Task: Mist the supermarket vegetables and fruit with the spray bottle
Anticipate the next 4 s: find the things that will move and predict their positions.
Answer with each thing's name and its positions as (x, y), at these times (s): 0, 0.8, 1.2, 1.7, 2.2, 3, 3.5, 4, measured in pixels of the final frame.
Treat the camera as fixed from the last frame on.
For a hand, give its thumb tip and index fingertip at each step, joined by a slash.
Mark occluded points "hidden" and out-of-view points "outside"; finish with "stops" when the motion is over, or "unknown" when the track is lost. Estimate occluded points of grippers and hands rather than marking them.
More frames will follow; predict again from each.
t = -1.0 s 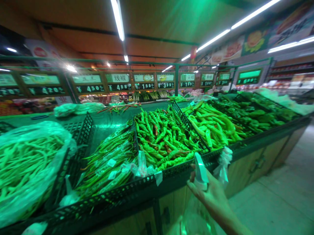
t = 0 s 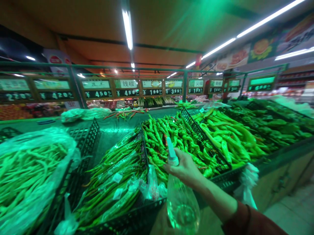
clear plastic spray bottle: (180, 189) (168, 157) (178, 150) (201, 147) (208, 149) (185, 166) (178, 176) (198, 181)
right hand: (165, 164)/(167, 157) (158, 135)/(162, 134) (169, 128)/(172, 128) (190, 123)/(194, 125) (199, 124)/(200, 125) (167, 145)/(170, 141) (160, 155)/(165, 149) (182, 154)/(185, 145)

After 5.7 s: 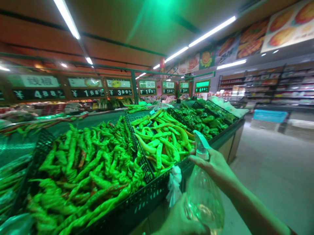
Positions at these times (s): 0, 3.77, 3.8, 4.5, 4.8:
clear plastic spray bottle: (203, 189) (207, 146) (206, 148) (217, 146) (220, 146)
right hand: (190, 156)/(191, 153) (195, 134)/(193, 132) (196, 133)/(193, 131) (209, 132)/(205, 129) (211, 133)/(208, 130)

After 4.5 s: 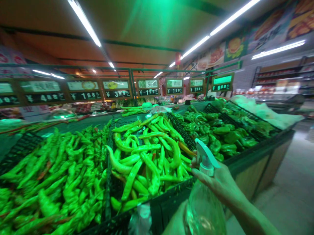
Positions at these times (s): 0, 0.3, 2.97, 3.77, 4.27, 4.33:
clear plastic spray bottle: (205, 199) (211, 201) (233, 135) (243, 130) (256, 128) (256, 128)
left hand: outside/(203, 206) outside/(213, 206) unknown
right hand: (193, 168)/(192, 157) (196, 171)/(196, 162) (220, 122)/(218, 120) (229, 117)/(228, 116) (245, 113)/(240, 112) (246, 112)/(240, 112)

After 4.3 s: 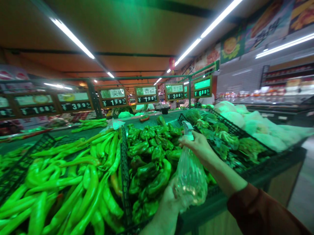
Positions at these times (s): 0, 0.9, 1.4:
clear plastic spray bottle: (190, 167) (177, 166) (153, 171)
left hand: (195, 197)/(188, 178) (180, 195)/(174, 175) (158, 201)/(157, 183)
right hand: (179, 138)/(181, 134) (165, 141)/(167, 136) (137, 148)/(141, 142)

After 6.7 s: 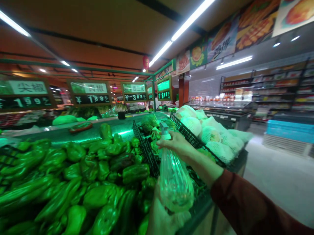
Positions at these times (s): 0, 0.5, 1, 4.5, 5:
clear plastic spray bottle: (174, 171) (176, 169) (195, 168) outside outside
left hand: (188, 215)/(172, 180) (201, 218)/(171, 176) (217, 212)/(184, 173) unknown
right hand: (156, 142)/(159, 139) (155, 142)/(158, 138) (177, 136)/(175, 132) (288, 159)/(279, 153) outside/(312, 156)

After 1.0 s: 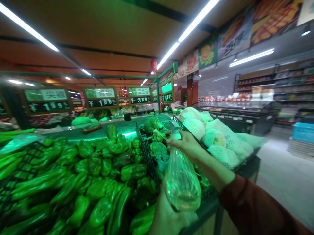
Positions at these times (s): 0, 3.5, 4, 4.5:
clear plastic spray bottle: (181, 171) outside outside outside
right hand: (165, 139)/(166, 135) (288, 170)/(282, 162) outside (306, 148)/(299, 142)

